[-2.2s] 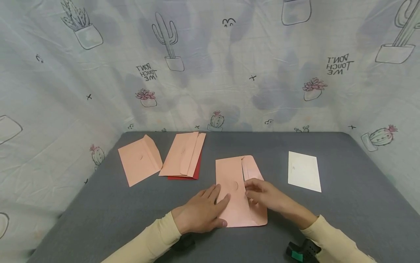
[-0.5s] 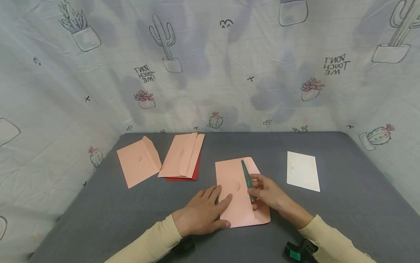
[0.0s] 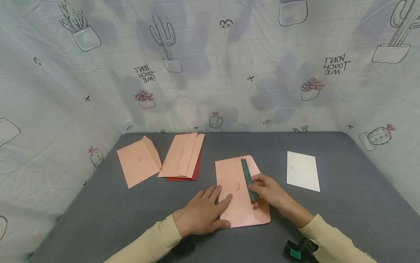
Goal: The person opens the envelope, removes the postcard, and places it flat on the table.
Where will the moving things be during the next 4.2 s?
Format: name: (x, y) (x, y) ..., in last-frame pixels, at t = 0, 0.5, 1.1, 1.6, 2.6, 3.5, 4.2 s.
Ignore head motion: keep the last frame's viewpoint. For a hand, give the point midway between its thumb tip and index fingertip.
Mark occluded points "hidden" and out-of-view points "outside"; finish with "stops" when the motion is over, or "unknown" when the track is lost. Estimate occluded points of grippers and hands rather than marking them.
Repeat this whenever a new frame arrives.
dark green postcard: (249, 180) (250, 183) (249, 183) (251, 186) (251, 190) (252, 191) (255, 188)
right hand: (247, 185) (249, 180) (247, 189) (247, 188) (248, 186) (250, 184) (255, 178)

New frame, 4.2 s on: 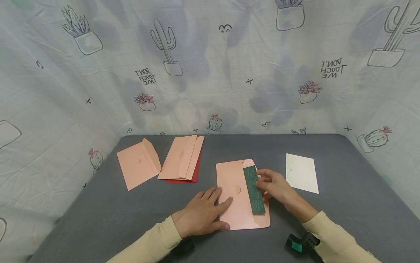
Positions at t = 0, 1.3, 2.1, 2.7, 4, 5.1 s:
dark green postcard: (254, 190) (260, 184) (260, 180) (265, 174) (288, 165) (304, 161)
right hand: (254, 180) (264, 171) (267, 167) (272, 161) (299, 152) unknown

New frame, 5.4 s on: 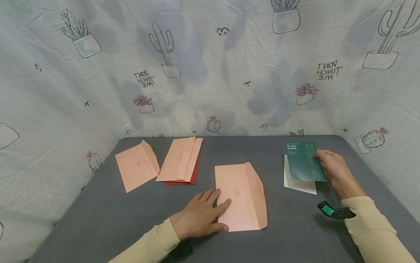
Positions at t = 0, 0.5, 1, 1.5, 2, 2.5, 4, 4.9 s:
right hand: (316, 152) (318, 155) (320, 157) (318, 159) (315, 162) (314, 162) (252, 183) (256, 183)

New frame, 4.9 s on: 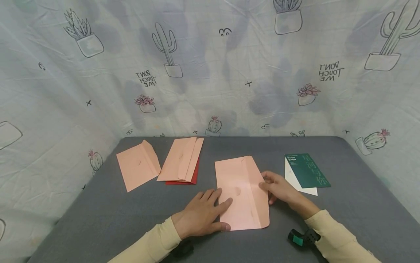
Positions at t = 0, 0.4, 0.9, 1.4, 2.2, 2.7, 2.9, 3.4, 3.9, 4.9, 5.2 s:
pink envelope with open flap: (240, 194) (243, 190) (244, 186) (243, 185) (234, 180) (229, 172) (226, 166) (210, 152) (196, 144) (171, 138) (168, 137)
left hand: (230, 216) (227, 207) (219, 192) (219, 198) (210, 185) (205, 178) (201, 173) (186, 162) (173, 154) (151, 149) (149, 148)

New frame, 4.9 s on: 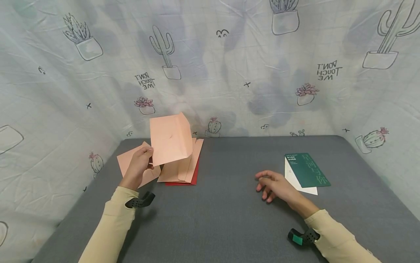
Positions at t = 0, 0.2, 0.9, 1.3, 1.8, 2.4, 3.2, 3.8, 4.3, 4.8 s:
pink envelope with open flap: (171, 139) (167, 138) (159, 139) (152, 143) (147, 148) (143, 151) (141, 154) (139, 154) stops
left hand: (151, 150) (148, 150) (138, 151) (133, 154) (126, 160) (122, 167) (120, 166) (113, 166) (114, 166) (119, 165)

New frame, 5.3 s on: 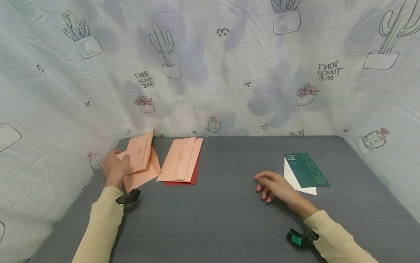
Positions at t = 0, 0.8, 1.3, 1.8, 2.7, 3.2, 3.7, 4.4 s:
pink envelope with closed flap: (177, 159) (177, 159) (179, 158) (181, 159) (184, 157) (189, 153) (202, 159) (214, 178)
left hand: (117, 154) (169, 159) (174, 166) (173, 167) (163, 155) (169, 151) (183, 155) (198, 169)

